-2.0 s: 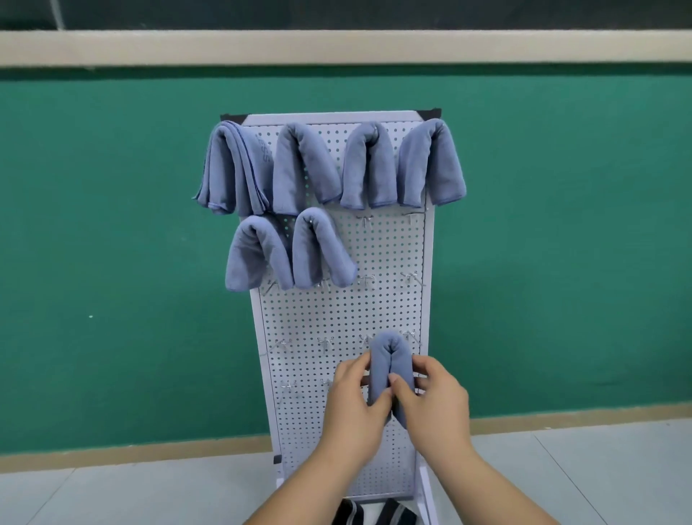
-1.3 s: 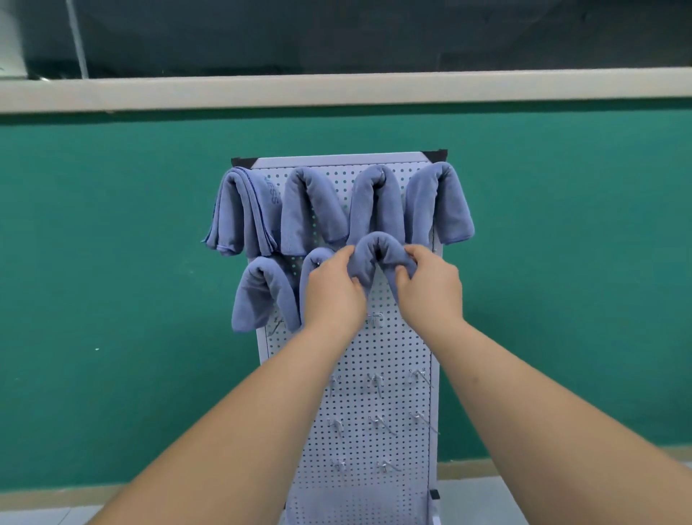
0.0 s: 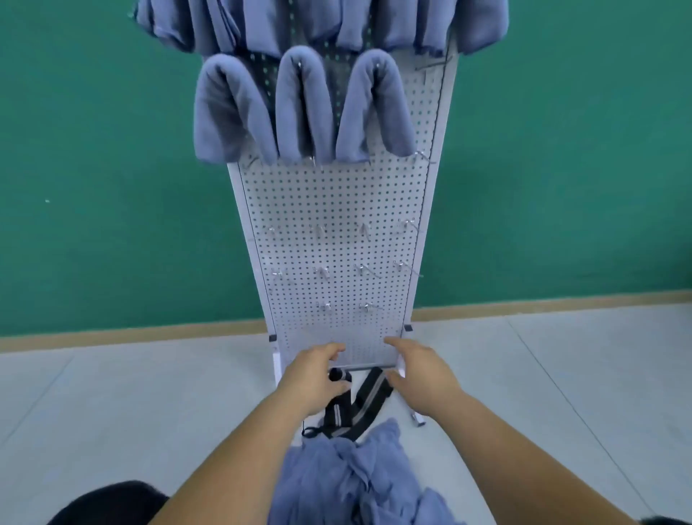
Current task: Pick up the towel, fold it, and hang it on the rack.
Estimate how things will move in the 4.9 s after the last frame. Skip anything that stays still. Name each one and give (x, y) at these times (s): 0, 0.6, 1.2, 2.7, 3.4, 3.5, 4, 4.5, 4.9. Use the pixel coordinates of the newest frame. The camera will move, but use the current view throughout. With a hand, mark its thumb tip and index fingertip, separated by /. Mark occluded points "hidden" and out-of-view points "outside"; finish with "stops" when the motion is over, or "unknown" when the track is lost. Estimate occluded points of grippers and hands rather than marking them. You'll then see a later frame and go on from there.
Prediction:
blue towel: hidden outside (383, 522) (386, 381) (410, 342) (403, 350) (410, 354) (397, 379) (396, 355)
left hand: (349, 386)/(344, 345) outside (369, 475)/(361, 484) (366, 322)/(366, 325) (363, 326)/(359, 327) (346, 321)/(347, 322) (317, 305)/(306, 318) (388, 314)/(392, 317) (334, 296)/(334, 304)
right hand: (388, 368)/(387, 335) outside/(404, 498) (391, 504)/(397, 502) (386, 325)/(396, 330) (439, 288)/(441, 297) (451, 290)/(454, 298) (471, 299)/(481, 310) (391, 309)/(400, 314) (443, 310)/(448, 313)

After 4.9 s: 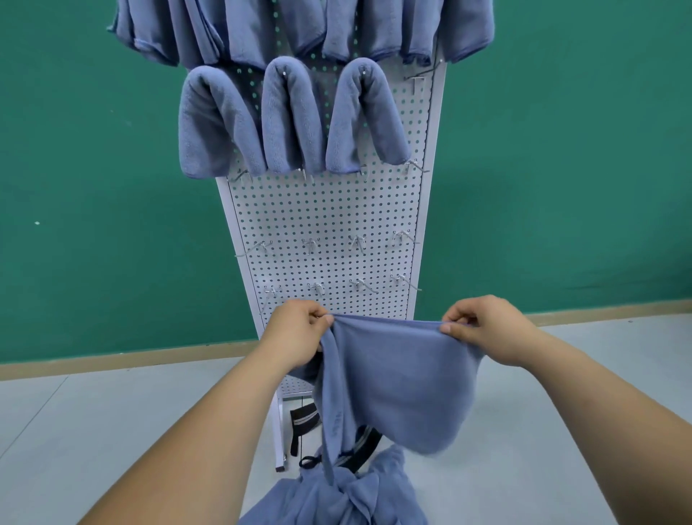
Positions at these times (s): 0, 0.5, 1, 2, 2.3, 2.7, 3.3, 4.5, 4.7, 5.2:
blue towel: (395, 379) (393, 383) (376, 417) (389, 415) (377, 388) (372, 356) (373, 370) (382, 333) (381, 345) (374, 381)
left hand: (328, 316)/(328, 325) (332, 324)/(332, 315) (373, 334)/(375, 318) (372, 344)/(373, 344) (337, 317)/(338, 317) (300, 305)/(301, 306) (307, 309)/(308, 309) (297, 289)/(301, 299) (299, 292)/(300, 303) (360, 328)/(356, 330)
right hand: (442, 329)/(447, 332) (446, 324)/(426, 321) (390, 338)/(398, 338) (383, 356)/(387, 351) (413, 354)/(418, 348) (445, 335)/(444, 330) (460, 314)/(458, 317) (470, 288)/(462, 303) (459, 283)/(452, 298) (386, 323)/(387, 324)

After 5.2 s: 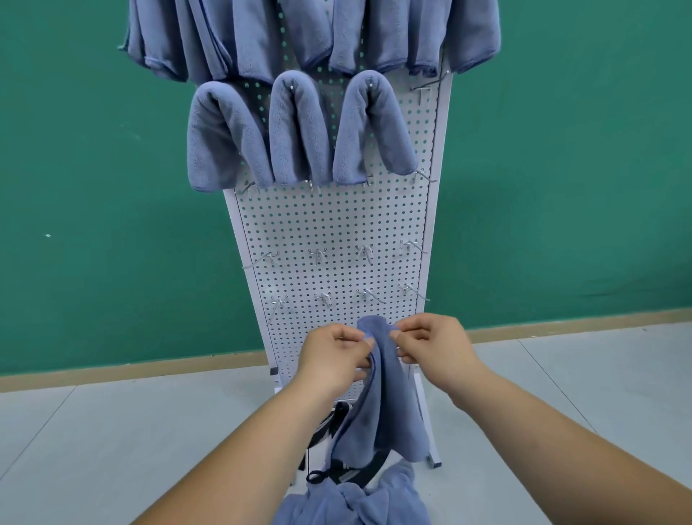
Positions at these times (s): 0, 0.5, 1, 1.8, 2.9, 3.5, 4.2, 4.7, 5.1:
blue towel: (384, 395) (389, 409) (390, 391) (372, 384) (379, 370) (386, 352) (399, 343) (397, 347) (397, 349)
left hand: (368, 340)/(365, 342) (370, 339)/(371, 339) (362, 343)/(373, 333) (331, 333)/(338, 322) (321, 305)/(331, 298) (299, 303)/(302, 304) (309, 323)/(305, 293) (327, 340)/(322, 346) (319, 333)/(319, 330)
right hand: (395, 335)/(397, 336) (382, 342)/(379, 341) (394, 337)/(396, 335) (412, 344)/(416, 344) (427, 405)/(444, 386) (456, 364)/(473, 355) (475, 317)/(466, 306) (471, 334)/(463, 327) (458, 342)/(457, 325)

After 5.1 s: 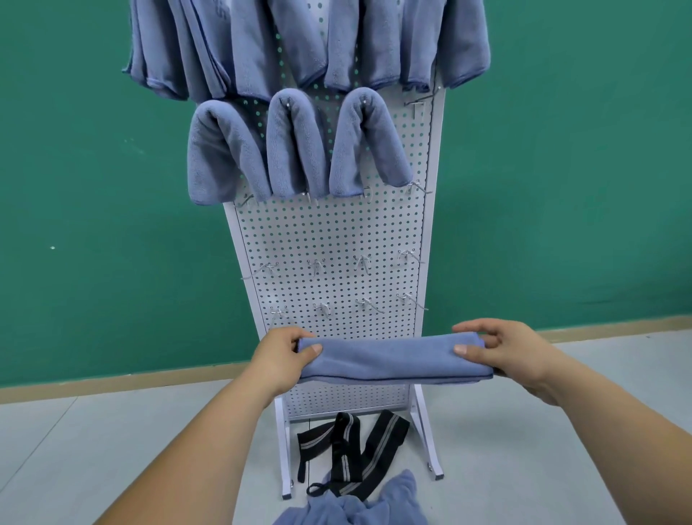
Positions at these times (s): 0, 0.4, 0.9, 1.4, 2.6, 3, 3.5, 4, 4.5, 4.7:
blue towel: (395, 359) (389, 365) (396, 342) (389, 288) (447, 96) (434, 104) (432, 140) stops
left hand: (317, 344)/(317, 340) (317, 349)/(319, 344) (310, 325)/(322, 341) (365, 295)/(353, 291) (404, 108)/(417, 108) (407, 107)/(412, 112) (422, 183)/(404, 143) (356, 460)/(355, 417) outside outside
right hand: (455, 352)/(454, 335) (447, 362)/(449, 361) (483, 332)/(456, 323) (436, 306)/(427, 283) (477, 90)/(470, 90) (462, 95)/(456, 103) (448, 175)/(461, 142) (415, 435)/(415, 408) outside outside

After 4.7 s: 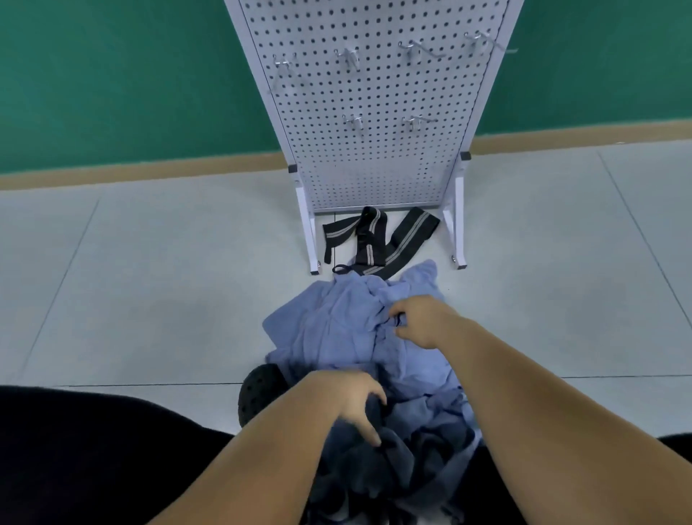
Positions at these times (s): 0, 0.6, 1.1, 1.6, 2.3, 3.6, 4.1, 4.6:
blue towel: hidden hidden hidden (352, 507) (362, 506) (391, 191) (370, 213) (408, 145)
left hand: (381, 443)/(383, 400) (361, 356)/(356, 352) (382, 410)/(384, 368) (397, 349)/(389, 310) (334, 490)/(338, 472) (394, 113)/(376, 122) (384, 126)/(342, 126) (332, 92)/(325, 96)
right hand: (394, 329)/(390, 315) (405, 350)/(420, 345) (440, 445)/(429, 430) (441, 311)/(429, 304) (373, 360)/(368, 331) (378, 150)/(379, 123) (441, 98)/(438, 118) (518, 66)/(514, 84)

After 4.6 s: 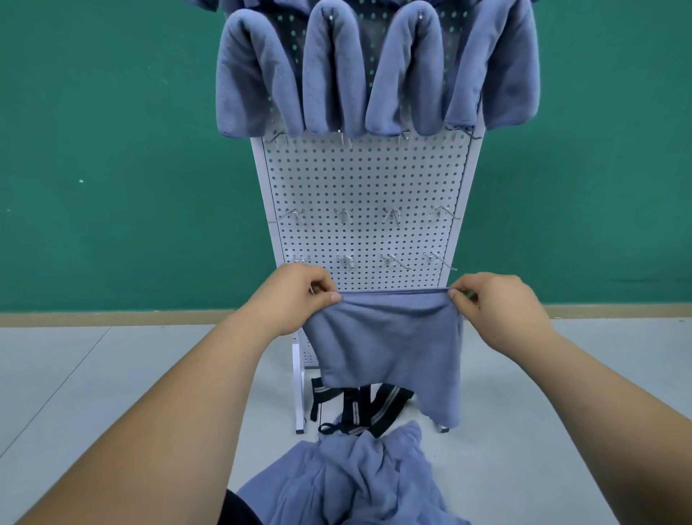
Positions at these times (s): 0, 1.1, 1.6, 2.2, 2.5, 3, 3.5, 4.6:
blue towel: (389, 341) (396, 381) (382, 336) (398, 379) (388, 378) (399, 371) (382, 333) (401, 302)
left hand: (338, 295)/(333, 298) (398, 311)/(396, 316) (342, 291)/(341, 298) (371, 293)/(373, 277) (395, 295)/(394, 285) (389, 308)/(394, 303) (304, 261)/(307, 264) (307, 254)/(309, 259)
right hand: (455, 290)/(455, 298) (414, 308)/(411, 311) (449, 310)/(451, 315) (404, 307)/(409, 308) (399, 305)/(412, 306) (401, 314)/(407, 316) (460, 299)/(467, 299) (498, 252)/(485, 262)

